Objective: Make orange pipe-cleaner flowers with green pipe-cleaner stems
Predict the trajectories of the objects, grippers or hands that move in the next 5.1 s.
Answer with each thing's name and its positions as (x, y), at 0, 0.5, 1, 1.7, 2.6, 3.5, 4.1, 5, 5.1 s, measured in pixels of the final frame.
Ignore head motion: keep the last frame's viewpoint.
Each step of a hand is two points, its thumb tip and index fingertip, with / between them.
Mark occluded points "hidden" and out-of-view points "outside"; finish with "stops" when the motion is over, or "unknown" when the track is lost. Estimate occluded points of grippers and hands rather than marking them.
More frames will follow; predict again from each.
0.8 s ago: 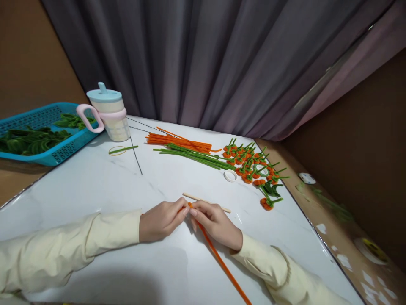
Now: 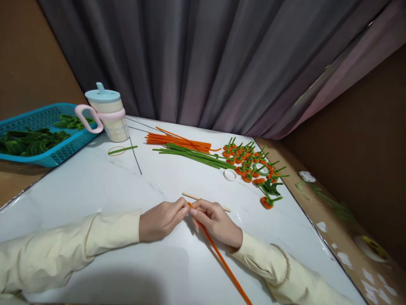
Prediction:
left hand: (187, 207)/(183, 217) (187, 207)/(182, 215) (186, 208)/(184, 215) (185, 208)/(182, 215) (188, 205)/(181, 216) (192, 205)/(185, 215) (185, 204)/(192, 203) (177, 212)/(194, 206) (177, 213)/(193, 207)

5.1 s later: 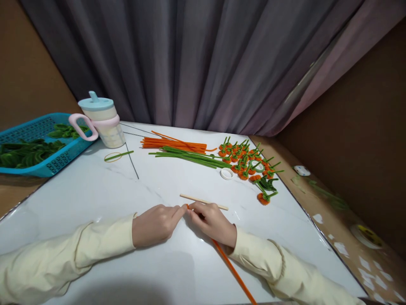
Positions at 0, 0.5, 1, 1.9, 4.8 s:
long orange pipe cleaner: (188, 207) (187, 208) (186, 214) (186, 212) (144, 209)
left hand: (174, 215)/(190, 208) (169, 217)/(187, 212) (168, 220)/(176, 225) (184, 213)/(180, 220) (230, 240)/(227, 248)

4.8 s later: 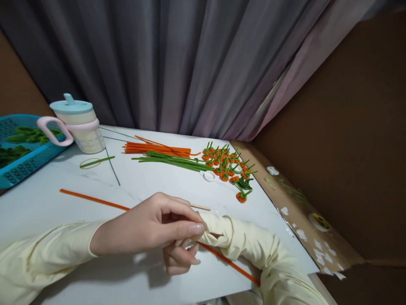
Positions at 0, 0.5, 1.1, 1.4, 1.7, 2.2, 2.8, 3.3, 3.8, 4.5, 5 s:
long orange pipe cleaner: (126, 208) (126, 208) (126, 208) (156, 218) (163, 216) (173, 217) (177, 219) stops
left hand: (203, 228)/(202, 237) (203, 229)/(202, 238) (151, 197)/(154, 206) (153, 216)/(158, 212) (159, 211)/(156, 219) (173, 209)/(170, 221) (172, 221)/(176, 222) (167, 223)/(179, 222) (173, 225)/(176, 225) stops

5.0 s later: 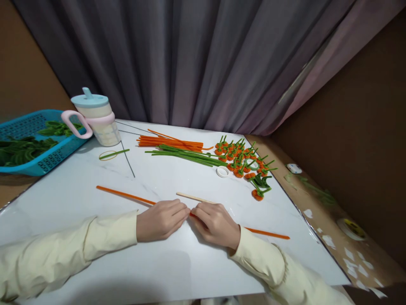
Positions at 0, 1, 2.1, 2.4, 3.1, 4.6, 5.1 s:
long orange pipe cleaner: (191, 214) (191, 215) (190, 213) (190, 213) (190, 212) (177, 141) (181, 139)
left hand: (185, 218)/(189, 217) (185, 218)/(189, 217) (185, 217)/(188, 217) (185, 216)/(190, 215) (185, 216)/(192, 212) (190, 160)/(184, 165) (198, 182)/(190, 181)
right hand: (193, 216)/(194, 220) (193, 216)/(193, 221) (195, 214)/(192, 216) (192, 214)/(193, 216) (192, 218)/(192, 218) (197, 199)/(199, 192) unknown

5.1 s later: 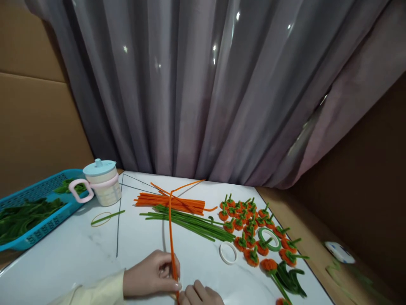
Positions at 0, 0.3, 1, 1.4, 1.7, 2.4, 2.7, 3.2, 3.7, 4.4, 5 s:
long orange pipe cleaner: (170, 212) (168, 215) (169, 205) (163, 202) (161, 199) (163, 200) (159, 204) (117, 208) (82, 264) (113, 200) (163, 201)
wooden stick: (177, 297) (174, 293) (190, 273) (203, 264) (199, 261) (201, 265) (201, 263) (190, 263) (186, 264) (199, 261) (197, 254)
left hand: (180, 289)/(173, 282) (182, 282)/(172, 285) (182, 258)/(178, 266) (182, 246)/(178, 253) (182, 253)/(178, 263) (180, 252)/(177, 261) (182, 252)/(180, 259) (178, 263)/(177, 275) (177, 266)/(178, 276) (182, 254)/(174, 268) (184, 245)/(177, 261)

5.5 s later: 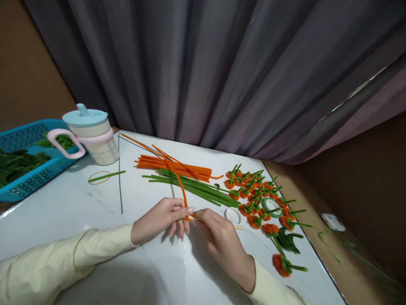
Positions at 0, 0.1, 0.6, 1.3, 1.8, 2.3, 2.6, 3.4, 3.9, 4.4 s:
long orange pipe cleaner: (170, 163) (170, 162) (170, 163) (170, 165) (172, 166) (177, 167) (180, 170) (181, 169) (173, 165) (182, 168)
wooden stick: (213, 222) (213, 223) (213, 225) (216, 230) (220, 229) (225, 232) (229, 234) (239, 232) (262, 201) (235, 194)
left hand: (198, 211)/(189, 219) (198, 211)/(188, 219) (199, 212)/(188, 219) (200, 215)/(187, 225) (190, 229)/(203, 220) (202, 226)/(200, 210) (202, 229)/(201, 220) (210, 217)/(208, 217) (222, 184)/(216, 189) (208, 190)/(216, 191)
right hand: (205, 223)/(192, 225) (207, 225)/(191, 224) (204, 227)/(188, 220) (197, 237)/(194, 238) (213, 227)/(201, 232) (219, 229)/(206, 230) (223, 236)/(204, 228) (226, 234)/(206, 219) (222, 217)/(218, 205) (215, 211)/(212, 229)

